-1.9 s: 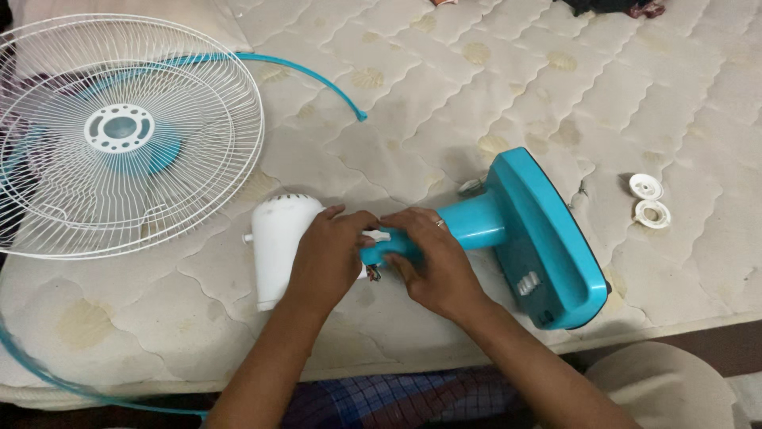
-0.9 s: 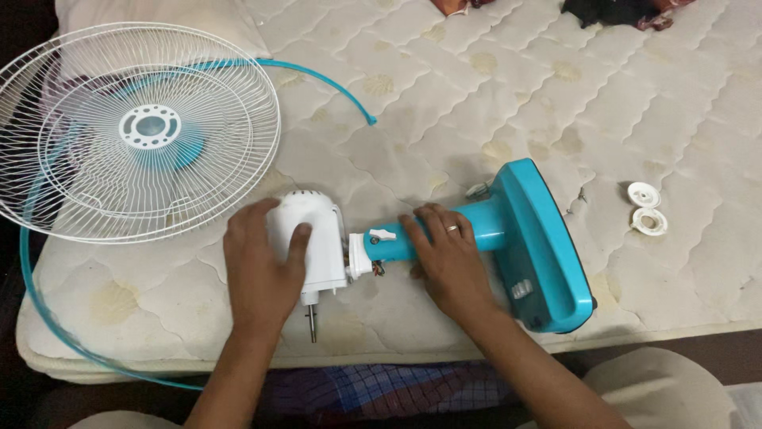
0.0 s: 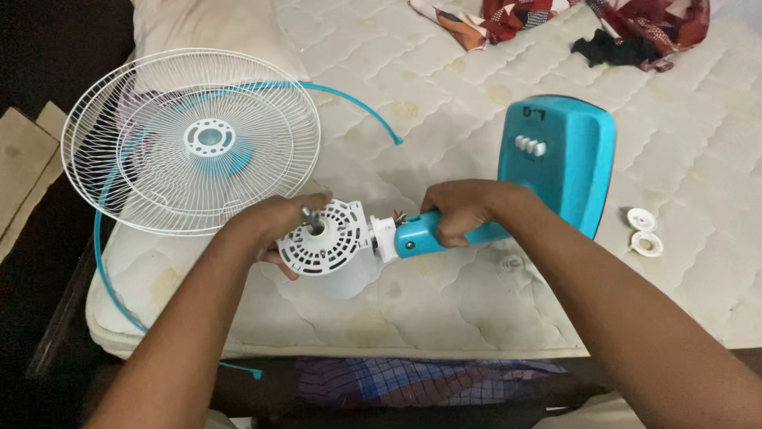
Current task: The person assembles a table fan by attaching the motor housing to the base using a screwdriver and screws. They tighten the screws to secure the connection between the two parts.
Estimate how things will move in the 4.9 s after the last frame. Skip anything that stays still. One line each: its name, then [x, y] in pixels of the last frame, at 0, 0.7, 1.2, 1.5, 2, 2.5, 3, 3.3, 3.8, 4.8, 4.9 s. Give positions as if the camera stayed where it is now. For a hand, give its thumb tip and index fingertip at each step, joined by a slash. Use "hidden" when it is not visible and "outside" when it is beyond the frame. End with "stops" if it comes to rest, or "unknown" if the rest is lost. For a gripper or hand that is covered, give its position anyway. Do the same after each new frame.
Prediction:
yellow-handled screwdriver: hidden [567, 253] [567, 253] [567, 253] [544, 227] [521, 202] [439, 223] [435, 224] [423, 230] stops
left hand: [325, 198]/[315, 236] [370, 248]/[304, 214] [413, 260]/[405, 223] [419, 262]/[418, 233] [414, 259]/[422, 228] [414, 261]/[419, 228] [409, 262]/[412, 228] [410, 260]/[412, 227] [408, 262]/[410, 227] [411, 261]/[407, 225] [414, 257]/[408, 225]
right hand: [469, 242]/[448, 236] [443, 237]/[420, 217] [500, 216]/[484, 202] [578, 199]/[569, 179] [564, 234]/[574, 218] [507, 208]/[511, 193] [440, 230]/[437, 204] [435, 231]/[428, 200] [426, 230]/[415, 218] [410, 232]/[409, 211] [406, 235]/[415, 218]

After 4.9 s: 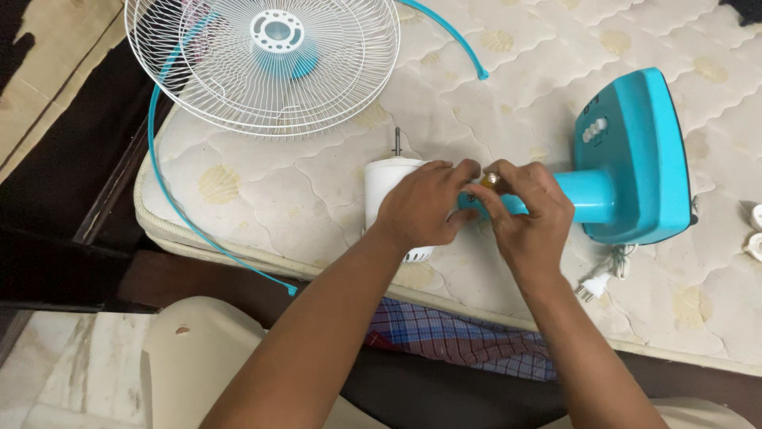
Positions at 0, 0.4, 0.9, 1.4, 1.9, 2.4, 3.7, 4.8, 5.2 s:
yellow-handled screwdriver: [487, 182] [483, 183] [489, 181] [490, 170] [486, 177] [474, 157] [492, 158] [488, 153] [491, 161]
left hand: [470, 217]/[473, 178] [478, 198]/[476, 174] [483, 194]/[490, 166] [482, 191]/[490, 148] [512, 178]/[483, 167] [496, 175]/[467, 151] [495, 172]/[484, 150] [506, 150]/[490, 153] [476, 151]/[507, 128]
right hand: [471, 188]/[488, 169] [508, 194]/[517, 185] [484, 219]/[480, 202] [493, 208]/[468, 207] [496, 206]/[465, 203] [504, 211]/[481, 219] [511, 220]/[465, 197] [520, 224]/[464, 202] [520, 223]/[464, 204]

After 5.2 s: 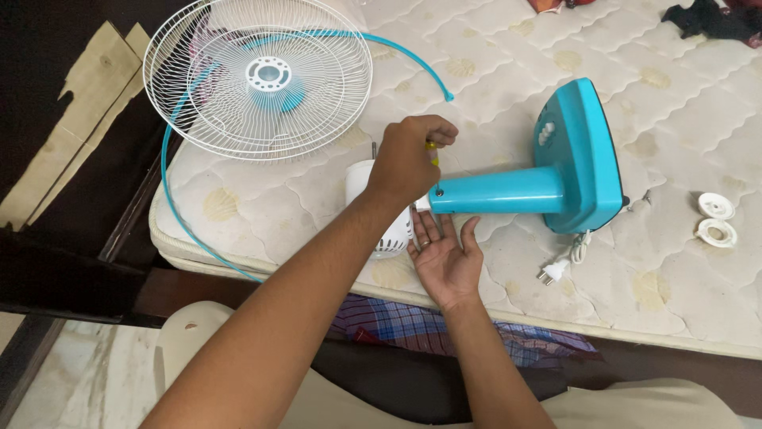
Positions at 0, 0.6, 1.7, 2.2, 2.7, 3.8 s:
left hand: [429, 152]/[453, 131] [447, 152]/[457, 133] [439, 145]/[446, 125] [438, 149]/[431, 121] [431, 185]/[432, 152] [421, 194]/[432, 172]
right hand: [478, 215]/[435, 205] [472, 213]/[457, 219] [446, 131]/[437, 116] [437, 144]/[429, 121] [444, 147]/[447, 128] [435, 156]/[425, 134]

